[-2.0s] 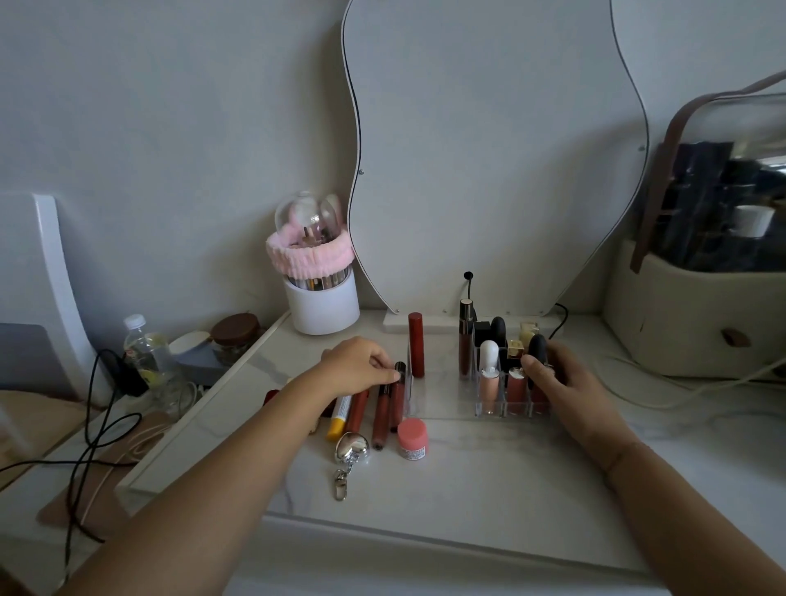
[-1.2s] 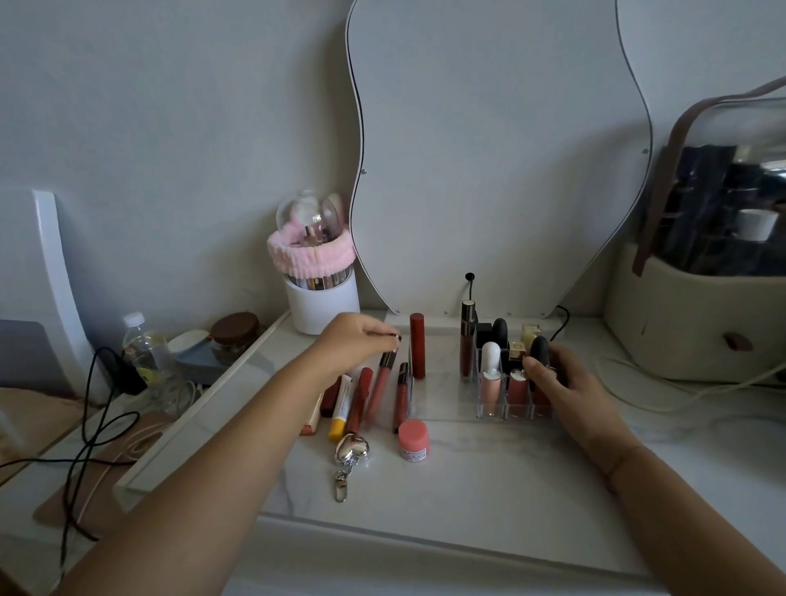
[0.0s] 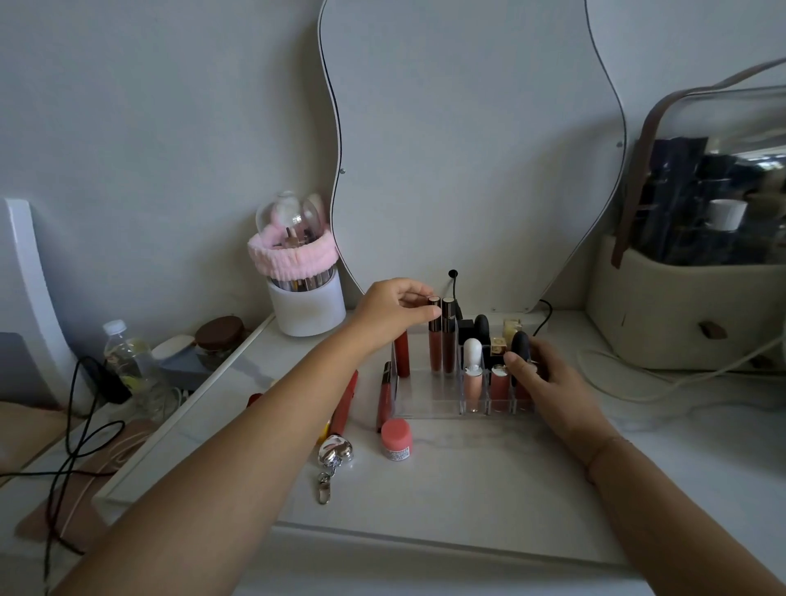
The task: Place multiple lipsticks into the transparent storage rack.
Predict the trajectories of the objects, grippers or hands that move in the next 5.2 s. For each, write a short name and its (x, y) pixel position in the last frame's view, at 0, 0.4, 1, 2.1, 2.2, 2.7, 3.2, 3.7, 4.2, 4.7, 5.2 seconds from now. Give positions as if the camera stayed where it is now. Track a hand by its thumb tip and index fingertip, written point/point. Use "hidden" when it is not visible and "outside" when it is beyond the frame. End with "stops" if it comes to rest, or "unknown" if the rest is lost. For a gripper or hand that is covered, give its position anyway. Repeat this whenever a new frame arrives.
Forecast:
pink lip gloss with black and gold cap: (384, 397) (384, 397) (380, 391) (422, 337) (421, 335) (409, 338) stops
long bright red lipstick: (345, 403) (345, 403) (345, 403) (345, 403) (345, 403) (345, 403) (342, 409) (343, 405) (388, 318) (399, 346) (398, 348)
left hand: (440, 309)/(436, 291) (371, 326)/(373, 322) (395, 366)/(385, 362) (428, 311)/(427, 298) (426, 311)/(425, 297) (363, 359)/(353, 349) (376, 367)/(370, 355) (379, 368)/(379, 362) (390, 283)/(387, 271) (412, 319)/(404, 302) (341, 336)/(331, 333)

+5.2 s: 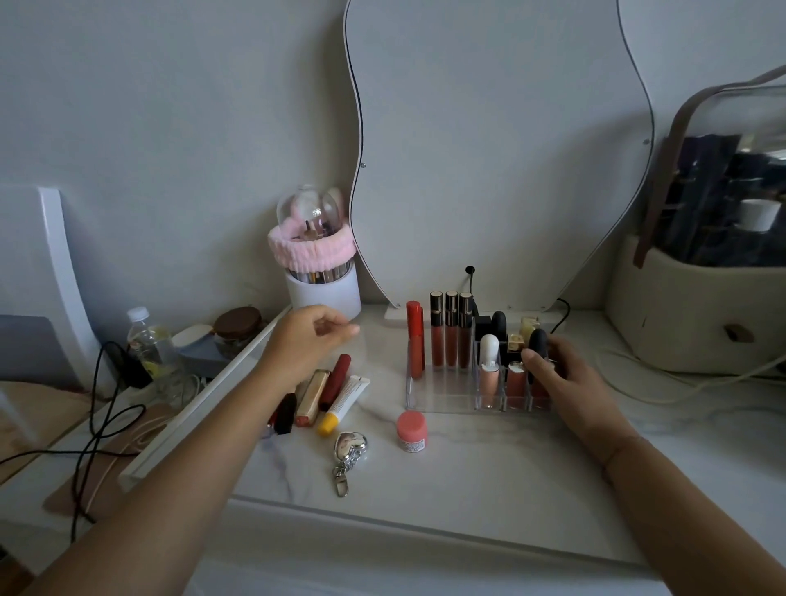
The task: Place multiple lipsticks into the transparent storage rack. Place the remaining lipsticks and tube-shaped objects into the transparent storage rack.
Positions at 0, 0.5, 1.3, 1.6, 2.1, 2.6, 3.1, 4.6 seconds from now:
rounded dark red lipstick: (334, 381) (333, 382) (447, 319) (438, 332) (432, 340) (431, 345) stops
black and gold square lipstick: (285, 412) (285, 412) (285, 412) (285, 412) (285, 412) (285, 412) (285, 412) (356, 306)
left hand: (359, 328)/(349, 325) (359, 363)/(354, 356) (458, 297)/(451, 285) (448, 310)/(441, 297) (446, 319)/(434, 306) (431, 319)/(418, 300) (283, 382)/(273, 381) (350, 266)/(354, 266)

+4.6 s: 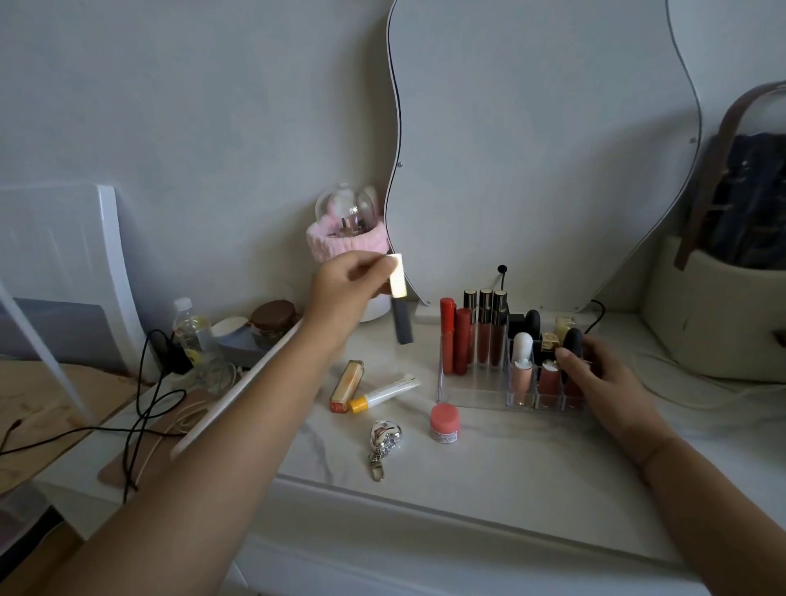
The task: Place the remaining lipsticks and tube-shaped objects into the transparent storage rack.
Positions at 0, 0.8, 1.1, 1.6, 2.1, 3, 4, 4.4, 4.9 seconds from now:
black and gold square lipstick: (399, 299) (478, 341) stops
burgundy lipstick with silver end: (315, 387) (315, 387) (315, 387) (300, 399) (310, 386) (498, 353) (494, 348) stops
left hand: (389, 261)/(393, 261) (476, 314)/(473, 307) (479, 314)/(471, 300) (321, 372)/(301, 361) (325, 364)/(314, 352) (505, 338)/(495, 328) (479, 350)/(480, 326) (352, 359)/(333, 369) (356, 369)/(342, 375)

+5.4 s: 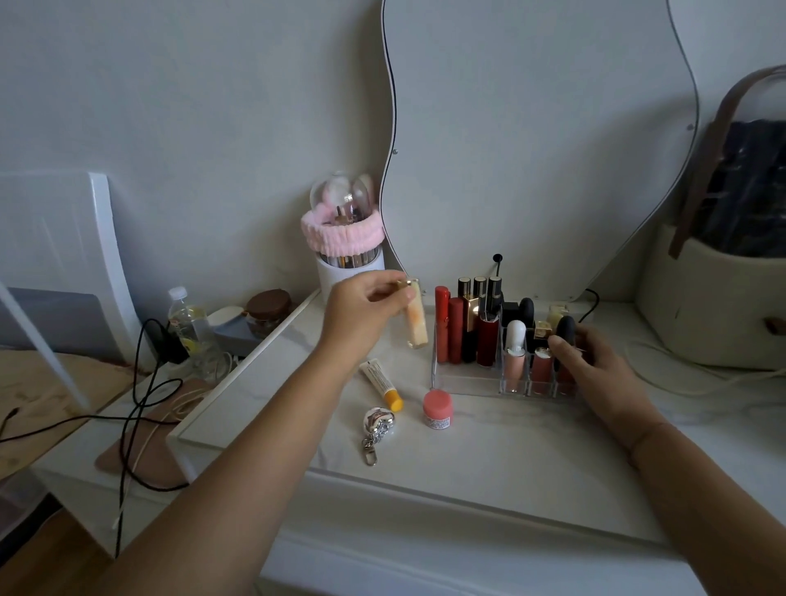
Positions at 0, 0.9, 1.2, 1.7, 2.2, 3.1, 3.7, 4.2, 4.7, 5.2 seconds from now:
cream and gold patterned lipstick: (415, 313) (449, 341) stops
white tube with yellow cap: (381, 385) (381, 385) (381, 385) (387, 381) (373, 344) (469, 335) stops
small pink jar: (437, 409) (437, 409) (437, 409) (437, 409) (437, 409) (437, 409) (437, 409) (445, 400) (487, 364) (486, 371)
left hand: (409, 292)/(408, 276) (437, 333)/(426, 313) (380, 361)/(379, 351) (370, 384)/(381, 366) (364, 329)/(367, 323) (472, 314)/(462, 306) (464, 319)/(451, 301) (461, 412)/(458, 376) (495, 366)/(491, 348) (455, 372)/(448, 357)

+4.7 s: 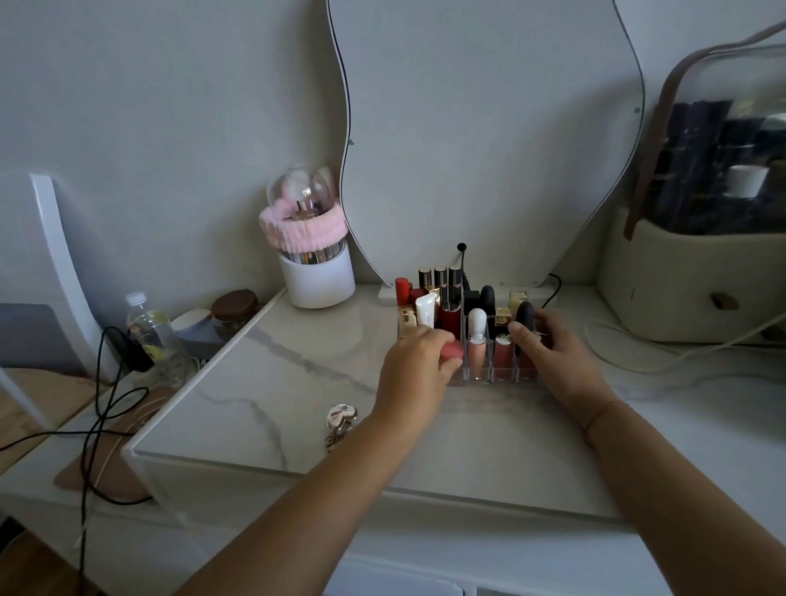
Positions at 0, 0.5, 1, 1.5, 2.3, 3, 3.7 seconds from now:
round silver keychain charm: (341, 420) (340, 417) (339, 414) (411, 325) (414, 356) (421, 367) (420, 367)
left hand: (458, 356)/(454, 337) (416, 364)/(410, 349) (366, 417)/(360, 407) (421, 333)/(415, 310) (425, 366)/(423, 337) (419, 365)/(419, 360) (410, 342)/(409, 334)
right hand: (512, 321)/(519, 307) (512, 322)/(518, 309) (509, 322)/(517, 310) (509, 322)/(517, 309) (511, 321)/(518, 307) (511, 321)/(519, 307) (525, 310)/(516, 303)

